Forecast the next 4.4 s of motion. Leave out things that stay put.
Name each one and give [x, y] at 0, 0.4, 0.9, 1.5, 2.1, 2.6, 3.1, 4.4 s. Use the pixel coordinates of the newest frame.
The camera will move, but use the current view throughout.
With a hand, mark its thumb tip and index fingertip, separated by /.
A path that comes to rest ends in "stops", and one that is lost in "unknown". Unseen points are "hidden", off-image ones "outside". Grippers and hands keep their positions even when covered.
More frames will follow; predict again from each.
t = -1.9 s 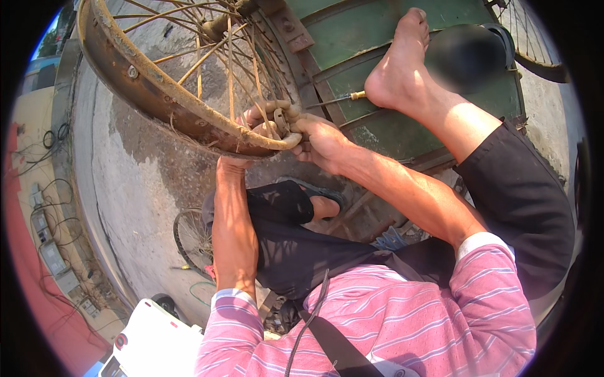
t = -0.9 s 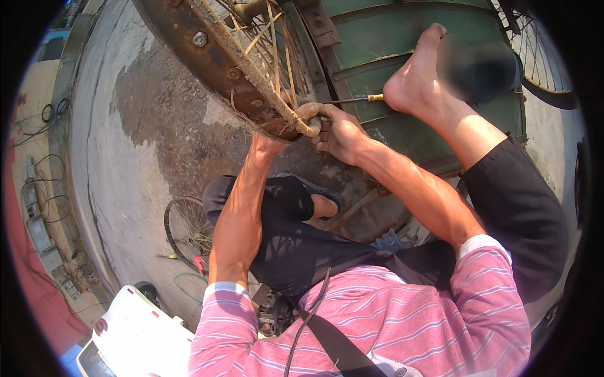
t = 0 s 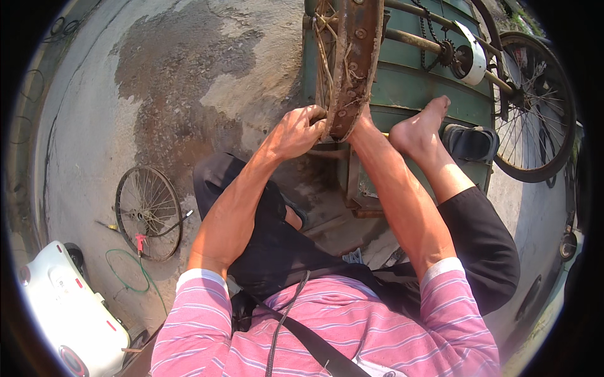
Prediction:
rusty spoked wheel without tire: [347, 47] [351, 44] [352, 49] [353, 53] [341, 55] [311, 50] [288, 28] [295, 27]
left hand: [323, 124]/[324, 120] [330, 119]/[325, 120] [328, 122]/[324, 123] [331, 122]/[327, 120] [326, 123]/[320, 121] [318, 125]/[318, 118] [309, 133]/[303, 128] [314, 125]/[307, 128]
right hand: [327, 86]/[323, 90] [348, 82]/[333, 86] [348, 81]/[335, 86] [344, 84]/[329, 86] [334, 92]/[328, 100] [336, 112]/[323, 117] [337, 123]/[329, 122] [323, 138]/[313, 149]

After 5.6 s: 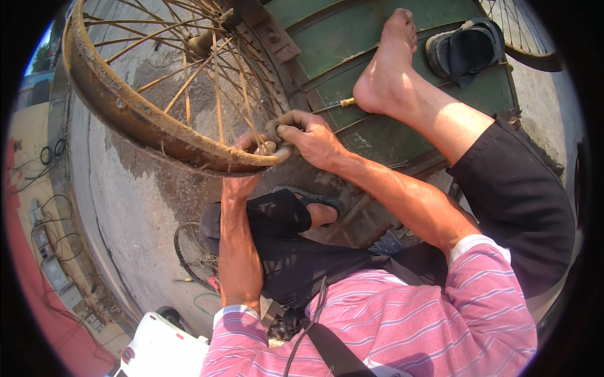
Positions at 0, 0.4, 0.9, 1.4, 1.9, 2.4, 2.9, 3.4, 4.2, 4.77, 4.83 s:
small round metal spoke wrench: [274, 131] [273, 130] [275, 129] [277, 128] [279, 125] [275, 128] [233, 128] [271, 129] [276, 108] [278, 114] [278, 114]
left hand: [270, 145]/[270, 139] [272, 145]/[269, 142] [275, 143]/[272, 139] [278, 139]/[276, 136] [280, 133]/[280, 129] [272, 139]/[273, 134] [204, 141]/[219, 128] [262, 140]/[265, 133] [283, 108]/[285, 107] [278, 103]/[278, 99] [277, 103]/[278, 99]
right hand: [280, 129]/[277, 128] [281, 129]/[276, 127] [303, 85]/[297, 88] [308, 120]/[308, 114] stops

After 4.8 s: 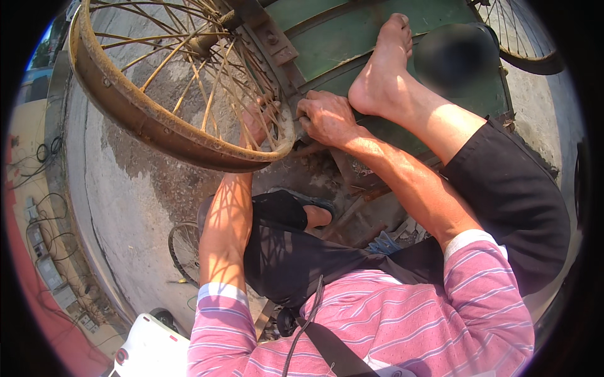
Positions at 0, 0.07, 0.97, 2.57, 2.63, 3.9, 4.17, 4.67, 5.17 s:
small round metal spoke wrench: [274, 115] [275, 116] [277, 126] [278, 120] [278, 121] [278, 125] [275, 125] stops
left hand: [274, 105]/[274, 101] [274, 105]/[274, 101] [275, 135]/[278, 130] [264, 127]/[266, 134] [263, 127]/[266, 134] [255, 134]/[258, 140] [255, 133]/[260, 140] [254, 133]/[258, 139] [246, 125]/[257, 125]
right hand: [302, 119]/[304, 115] [302, 119]/[304, 116] [286, 126]/[279, 112] [286, 116]/[278, 106] [285, 116]/[278, 105] [283, 125]/[278, 117] [280, 126]/[279, 117] [273, 124]/[278, 120] [274, 123]/[279, 120]

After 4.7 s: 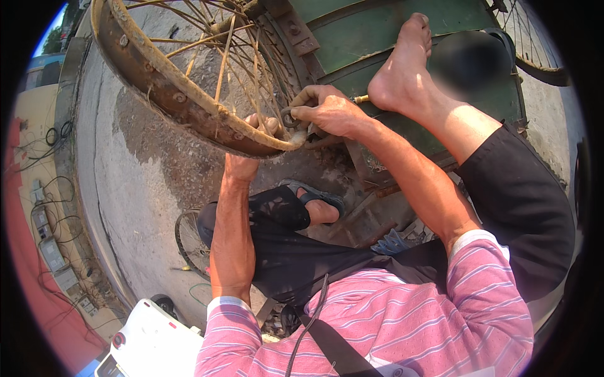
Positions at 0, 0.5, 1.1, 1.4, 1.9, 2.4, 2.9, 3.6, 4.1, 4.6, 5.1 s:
rusty spoked wheel without tire: [198, 55] [200, 53] [199, 49] [200, 50] [199, 52] [200, 56] [211, 58] [236, 38] [238, 40] [238, 45] [224, 50]
left hand: [272, 121]/[275, 127] [264, 113]/[274, 114] [280, 114]/[285, 115] [279, 115]/[289, 116] [278, 117]/[287, 116] [271, 122]/[277, 126] [274, 133]/[272, 132] [277, 122]/[283, 122] [281, 123]/[285, 110] [283, 122]/[282, 112] [282, 122]/[281, 124]
right hand: [292, 114]/[296, 110] [292, 112]/[297, 110] [294, 112]/[297, 109] [296, 114]/[297, 108] [292, 102]/[298, 102] [267, 74]/[277, 90] [270, 69]/[275, 96] [284, 113]/[303, 109] [284, 108]/[298, 112] [287, 108]/[300, 114] [278, 110]/[294, 125]

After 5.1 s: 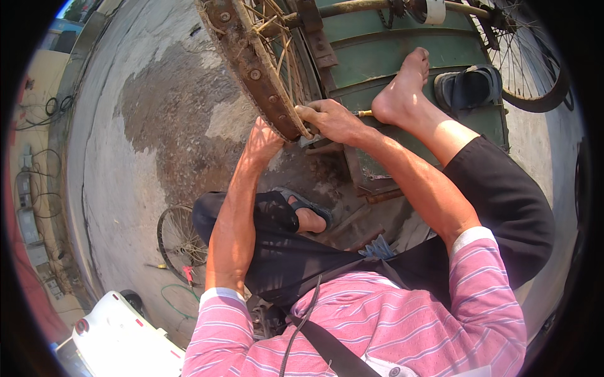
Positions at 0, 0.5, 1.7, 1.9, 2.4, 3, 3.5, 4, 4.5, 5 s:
rusty spoked wheel without tire: [260, 49] [256, 52] [261, 54] [262, 54] [258, 52] [259, 55] [253, 50] [260, 59] [247, 45] [242, 46]
small round metal spoke wrench: hidden [306, 125] hidden hidden hidden hidden hidden hidden hidden [289, 120]
left hand: [295, 122]/[293, 125] [303, 123]/[294, 124] [281, 127]/[285, 129] [285, 124]/[289, 125] [294, 126]/[294, 123] stops
right hand: [296, 109]/[305, 127] [302, 109]/[303, 126] [306, 115]/[314, 120] [303, 114]/[308, 124] [302, 117]/[307, 127] [308, 116]/[302, 123] [297, 114]/[299, 123] [302, 119]/[300, 123] [295, 115]/[298, 133] [300, 115]/[301, 129]

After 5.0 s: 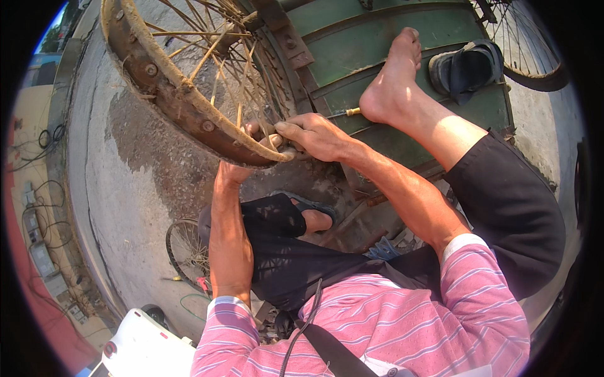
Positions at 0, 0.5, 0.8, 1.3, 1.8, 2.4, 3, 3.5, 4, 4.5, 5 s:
rusty spoked wheel without tire: [203, 62] [202, 64] [201, 64] [201, 63] [200, 62] [198, 64] [199, 65] [202, 66] [202, 68] [210, 66] [228, 59]
small round metal spoke wrench: [269, 133] [274, 134] [278, 135] [275, 136] [266, 124] [281, 130] [281, 130] [284, 131] [283, 132] hidden hidden
left hand: [278, 138]/[276, 134] [274, 135]/[270, 143] [274, 136]/[269, 136] [273, 136]/[269, 135] [257, 126]/[255, 122] [275, 126]/[275, 119] [278, 124]/[279, 120] [285, 131]/[287, 113] [280, 137]/[284, 119] [286, 130]/[281, 119] [290, 129]/[291, 126]
right hand: [279, 128]/[284, 139] [277, 131]/[291, 130] [291, 123]/[300, 130] [292, 136]/[295, 133] [289, 137]/[295, 133] [292, 137]/[295, 139] [293, 137]/[298, 140] [297, 137]/[296, 139] [298, 140]/[295, 144] [298, 125]/[294, 140] [298, 115]/[293, 136]

